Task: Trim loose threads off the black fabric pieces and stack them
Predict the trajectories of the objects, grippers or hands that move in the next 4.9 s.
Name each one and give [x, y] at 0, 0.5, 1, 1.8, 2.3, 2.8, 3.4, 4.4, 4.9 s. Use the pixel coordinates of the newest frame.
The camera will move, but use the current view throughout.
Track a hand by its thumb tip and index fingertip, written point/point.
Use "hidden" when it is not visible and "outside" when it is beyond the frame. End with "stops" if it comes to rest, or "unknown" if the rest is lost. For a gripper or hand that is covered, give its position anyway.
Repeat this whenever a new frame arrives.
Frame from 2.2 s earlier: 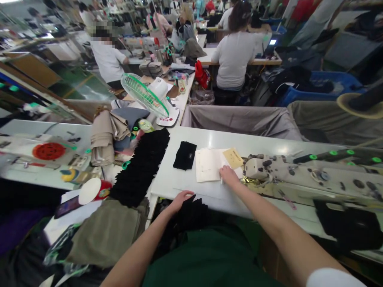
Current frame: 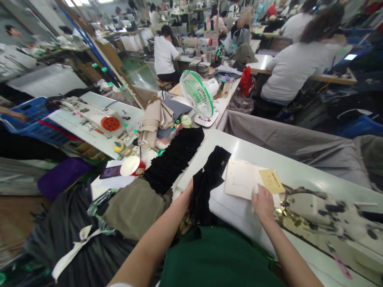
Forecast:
stack of black fabric pieces: hidden [205, 191] [198, 190] [202, 182] [218, 177] [221, 167] [188, 130] [187, 135] [185, 140]
right hand: [252, 192]/[252, 184] [202, 183]/[208, 176] [196, 182]/[200, 176] [202, 173]/[203, 173] [222, 177]/[224, 177] [223, 169]/[228, 167] [196, 132]/[194, 126] [192, 136]/[192, 133] [189, 148]/[190, 136]

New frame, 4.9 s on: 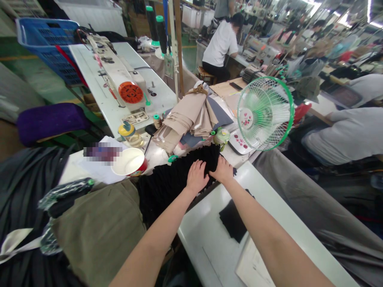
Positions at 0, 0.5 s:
right hand: [211, 171]/[219, 155] [220, 166]/[221, 157]

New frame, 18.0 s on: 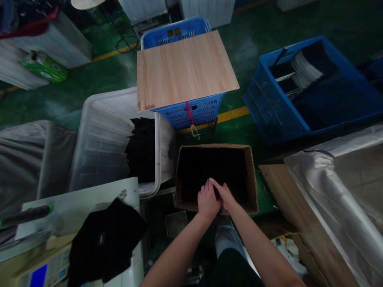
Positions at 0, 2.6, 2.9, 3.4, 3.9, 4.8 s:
stack of black fabric pieces: [212, 185] [194, 180] [191, 181] hidden hidden hidden
left hand: [218, 197]/[211, 179] [177, 200]/[172, 194] [182, 247]/[177, 235] outside outside unknown
right hand: [212, 180]/[215, 180] [181, 190]/[185, 187] [184, 194]/[189, 190] unknown

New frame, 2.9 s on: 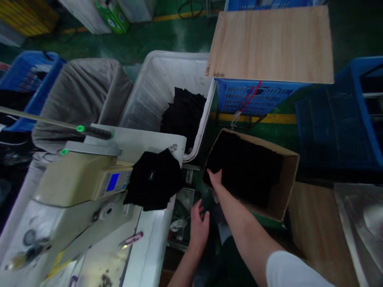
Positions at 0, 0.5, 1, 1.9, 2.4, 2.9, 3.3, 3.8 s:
left hand: [206, 211]/[201, 200] outside outside outside outside unknown

